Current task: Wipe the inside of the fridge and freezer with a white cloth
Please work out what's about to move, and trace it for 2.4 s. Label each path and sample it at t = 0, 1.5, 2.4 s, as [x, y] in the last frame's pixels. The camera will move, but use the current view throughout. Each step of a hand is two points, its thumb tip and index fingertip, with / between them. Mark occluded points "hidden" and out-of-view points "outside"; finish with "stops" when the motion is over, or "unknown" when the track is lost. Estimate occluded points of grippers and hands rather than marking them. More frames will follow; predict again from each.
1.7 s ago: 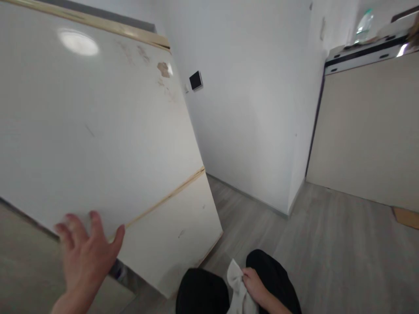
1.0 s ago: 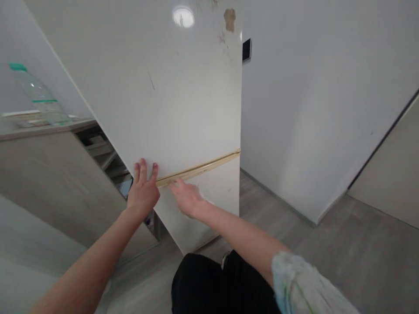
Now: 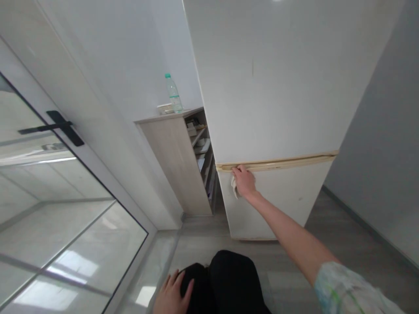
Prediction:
white cloth: [234, 186] hidden [270, 266]
cream freezer door: [275, 201] hidden outside
left hand: [187, 278]/[181, 269] [223, 263]/[219, 252] [249, 259]/[250, 259]

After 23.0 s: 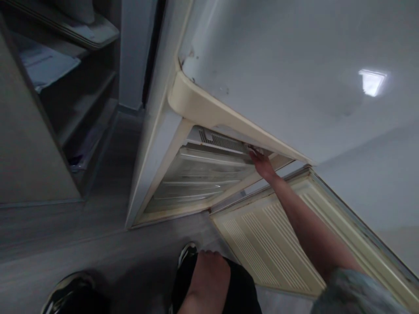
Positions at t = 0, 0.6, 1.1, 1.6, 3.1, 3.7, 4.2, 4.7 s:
white cloth: [253, 152] [230, 156] [217, 195] [251, 285] [191, 172] [190, 186] [186, 165] [196, 182]
translucent plastic freezer drawer: [215, 163] [215, 163] [221, 169] [236, 201] [225, 204] [227, 199] stops
left hand: [214, 266]/[218, 270] [218, 214]/[218, 214] [198, 201]/[196, 199] [188, 189]/[166, 188] [188, 199]/[175, 217] [192, 193]/[179, 214] [190, 198]/[178, 217] [190, 199]/[178, 217]
right hand: [250, 154]/[244, 151] [247, 159]/[237, 161] [234, 162]/[228, 169] [257, 226]/[245, 228] [172, 188]/[170, 188] [177, 191]/[173, 183] [175, 158]/[174, 147] [190, 187]/[184, 166]

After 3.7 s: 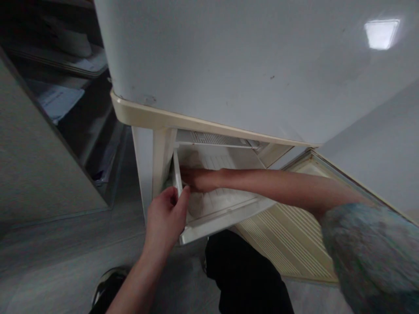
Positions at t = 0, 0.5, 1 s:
white cloth: [193, 185] [188, 166] [198, 180]
right hand: [181, 191]/[177, 184] [176, 161]/[175, 152] [194, 186]/[185, 167]

